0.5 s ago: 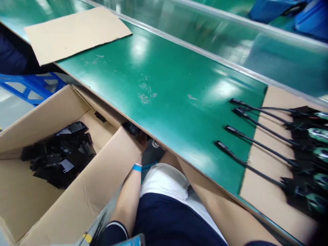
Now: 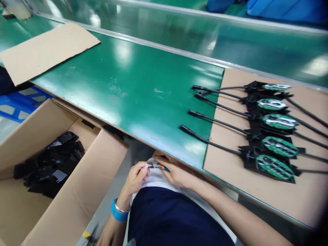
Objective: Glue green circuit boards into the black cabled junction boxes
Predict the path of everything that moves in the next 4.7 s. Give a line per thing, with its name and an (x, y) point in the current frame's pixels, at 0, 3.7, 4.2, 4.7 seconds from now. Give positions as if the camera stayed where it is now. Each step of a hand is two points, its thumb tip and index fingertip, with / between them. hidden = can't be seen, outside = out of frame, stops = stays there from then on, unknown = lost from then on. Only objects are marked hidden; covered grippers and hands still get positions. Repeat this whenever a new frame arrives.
black cabled junction box with green board: (271, 165) hidden (289, 174) (293, 173)
right hand: (161, 168)/(153, 160) outside unknown

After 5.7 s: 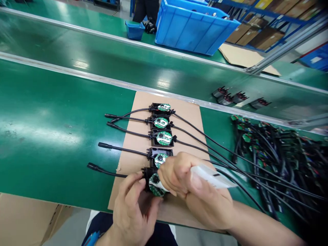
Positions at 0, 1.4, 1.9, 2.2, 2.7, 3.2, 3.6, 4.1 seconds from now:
white glue tube: (208, 178) (273, 228) (196, 167) (214, 109) (227, 118) stops
black cabled junction box with green board: (156, 183) (166, 189) (185, 204) (185, 204) (159, 183) (166, 188) (162, 181) (157, 177)
left hand: (154, 191)/(145, 180) (153, 204)/(153, 197) (269, 170)/(230, 154) (257, 122)/(228, 112) (131, 179)/(140, 178) (146, 192)/(152, 193) (147, 182)/(148, 185) (143, 180)/(151, 179)

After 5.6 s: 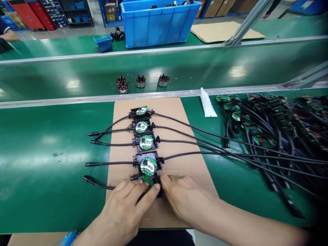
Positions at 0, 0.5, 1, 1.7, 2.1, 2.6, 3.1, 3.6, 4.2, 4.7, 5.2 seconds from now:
left hand: (138, 201)/(158, 188) (140, 204)/(158, 184) (123, 162)/(126, 163) (131, 164)/(136, 164) (132, 162)/(137, 165) (132, 168)/(137, 166) (142, 170)/(150, 165) (142, 175)/(152, 171) (143, 175)/(156, 164) (144, 177)/(157, 162) (126, 143)/(129, 144)
right hand: (170, 189)/(164, 189) (167, 181)/(166, 188) (175, 157)/(170, 158) (169, 167)/(162, 167) (157, 167)/(154, 165) (159, 171)/(151, 164) (168, 172)/(158, 164) (165, 164)/(164, 170) (166, 161)/(163, 168) (166, 158)/(161, 166) (173, 142)/(167, 141)

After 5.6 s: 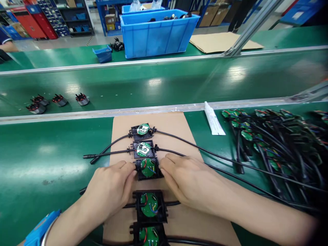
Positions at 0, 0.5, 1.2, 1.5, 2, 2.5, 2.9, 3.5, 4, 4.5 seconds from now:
black cabled junction box with green board: (149, 168) (145, 169) (144, 170) (144, 170) (147, 169) (148, 169) (148, 169) (148, 168) (147, 180) (147, 180)
left hand: (131, 172)/(133, 174) (131, 171)/(133, 176) (129, 177)/(134, 175) (129, 177)/(136, 172) (141, 183)/(149, 180) (144, 185)/(149, 182) (144, 187)/(156, 169) (143, 189)/(156, 171) (123, 154)/(127, 151) (127, 153)/(126, 157)
right hand: (169, 170)/(166, 175) (158, 174)/(155, 174) (155, 175)/(149, 172) (155, 177)/(150, 173) (166, 175)/(170, 181) (164, 172)/(170, 181) (163, 169)/(164, 178) (163, 167)/(158, 172) (165, 151)/(161, 148) (161, 152)/(163, 158)

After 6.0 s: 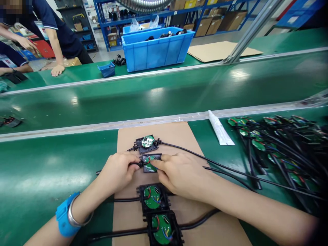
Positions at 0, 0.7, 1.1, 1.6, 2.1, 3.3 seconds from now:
left hand: (136, 164)/(140, 164) (136, 165)/(138, 161) (135, 178)/(147, 162) (145, 170)/(152, 163) (150, 172)/(154, 172) (149, 179)/(162, 166)
right hand: (161, 169)/(155, 168) (160, 171)/(156, 170) (162, 173)/(156, 169) (174, 170)/(173, 171) (169, 161)/(173, 172) (168, 163)/(165, 167)

